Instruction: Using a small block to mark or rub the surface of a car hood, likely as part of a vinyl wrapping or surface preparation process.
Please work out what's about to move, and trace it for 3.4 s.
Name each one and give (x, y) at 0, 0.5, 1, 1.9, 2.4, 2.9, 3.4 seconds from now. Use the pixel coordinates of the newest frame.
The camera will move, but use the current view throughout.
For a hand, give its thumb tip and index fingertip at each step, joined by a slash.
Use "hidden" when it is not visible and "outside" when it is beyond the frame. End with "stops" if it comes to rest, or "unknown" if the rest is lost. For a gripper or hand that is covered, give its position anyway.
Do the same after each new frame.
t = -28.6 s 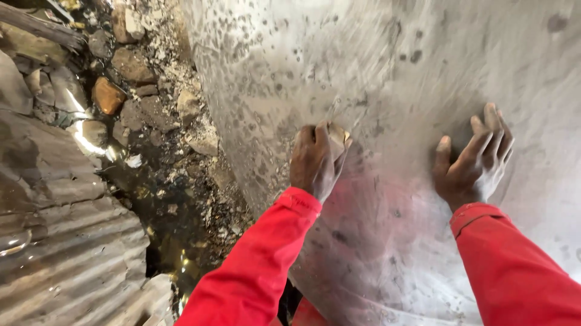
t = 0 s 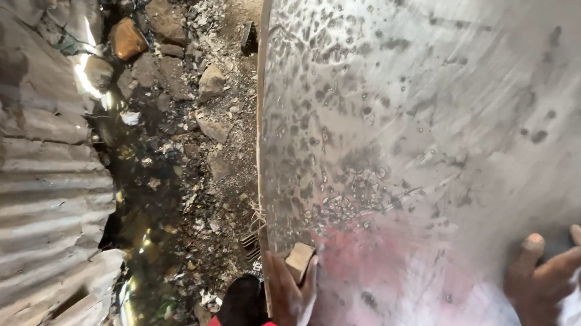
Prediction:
small tan block: (300, 260) (313, 229) (326, 199) (375, 180) (367, 122) (359, 68) (330, 132)
left hand: (316, 248)/(290, 242) (320, 30)/(291, 30) (349, 193)/(311, 186) (392, 180)/(367, 168) (397, 64)/(358, 62) (380, 63)/(342, 63) (351, 134)/(328, 126)

